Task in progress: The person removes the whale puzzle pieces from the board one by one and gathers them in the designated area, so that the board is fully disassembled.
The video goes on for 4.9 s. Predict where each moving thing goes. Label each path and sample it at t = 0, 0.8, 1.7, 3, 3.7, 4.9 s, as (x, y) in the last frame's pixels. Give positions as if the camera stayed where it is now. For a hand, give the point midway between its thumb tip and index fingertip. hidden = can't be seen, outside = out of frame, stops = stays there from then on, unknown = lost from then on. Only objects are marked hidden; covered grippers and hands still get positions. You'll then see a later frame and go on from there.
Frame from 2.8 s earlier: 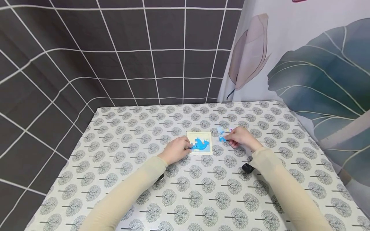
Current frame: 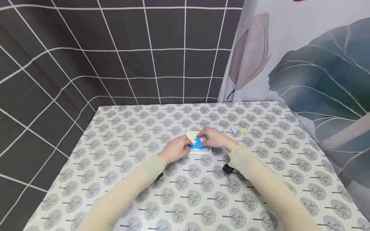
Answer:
blue whale-body puzzle piece: (198, 141) (198, 140) (198, 140) (199, 140) (198, 140) (223, 128)
right hand: (201, 142) (202, 142) (201, 142) (202, 142) (202, 139) (227, 125)

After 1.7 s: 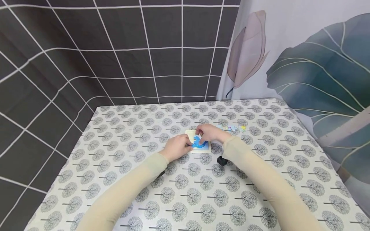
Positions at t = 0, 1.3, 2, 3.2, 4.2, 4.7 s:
blue whale-body puzzle piece: (197, 139) (198, 139) (197, 138) (222, 127) (234, 138) (234, 137)
right hand: (200, 141) (201, 141) (201, 138) (226, 124) (237, 136) (237, 134)

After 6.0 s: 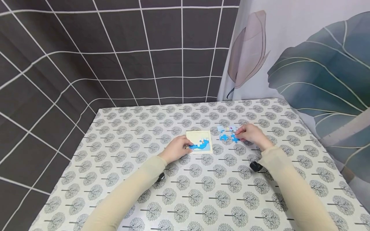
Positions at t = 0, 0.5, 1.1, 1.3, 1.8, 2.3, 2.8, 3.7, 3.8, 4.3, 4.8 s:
right hand: (238, 136) (239, 136) (237, 134) (231, 132) (213, 136) (206, 141) stops

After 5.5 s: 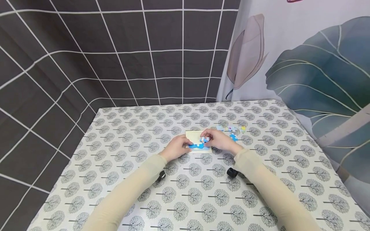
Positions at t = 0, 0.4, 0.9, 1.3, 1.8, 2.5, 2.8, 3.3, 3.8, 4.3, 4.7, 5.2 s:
blue and white whale-tail puzzle piece: (205, 139) (205, 140) (208, 139) (224, 131) (241, 128) (244, 134) (246, 137) stops
right hand: (205, 142) (206, 140) (211, 137) (228, 129) (245, 126) (249, 131) (251, 133) (250, 133) (250, 134) stops

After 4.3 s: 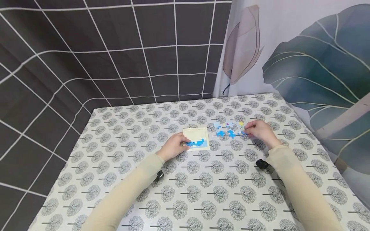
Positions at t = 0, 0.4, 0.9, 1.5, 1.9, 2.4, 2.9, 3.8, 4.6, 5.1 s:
blue corner puzzle piece: (190, 144) (190, 144) (190, 144) (190, 144) (190, 144) (190, 144) (190, 143) (190, 143) (189, 143) (200, 138)
right hand: (247, 130) (247, 132) (246, 132) (234, 127) (208, 136) (196, 143) (194, 143) (193, 145) (192, 142) (203, 137)

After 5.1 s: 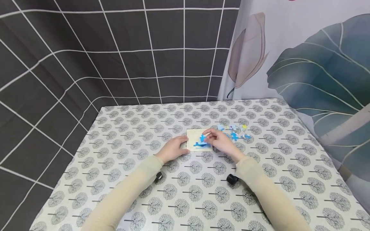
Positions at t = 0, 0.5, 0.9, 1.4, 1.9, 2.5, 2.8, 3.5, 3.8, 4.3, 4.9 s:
blue corner puzzle piece: (203, 139) (222, 141) (224, 145) (225, 145) (224, 145) (224, 145) (225, 145) hidden hidden hidden hidden
right hand: (206, 138) (225, 140) (228, 144) (228, 144) (229, 145) (228, 145) (227, 143) (204, 143) stops

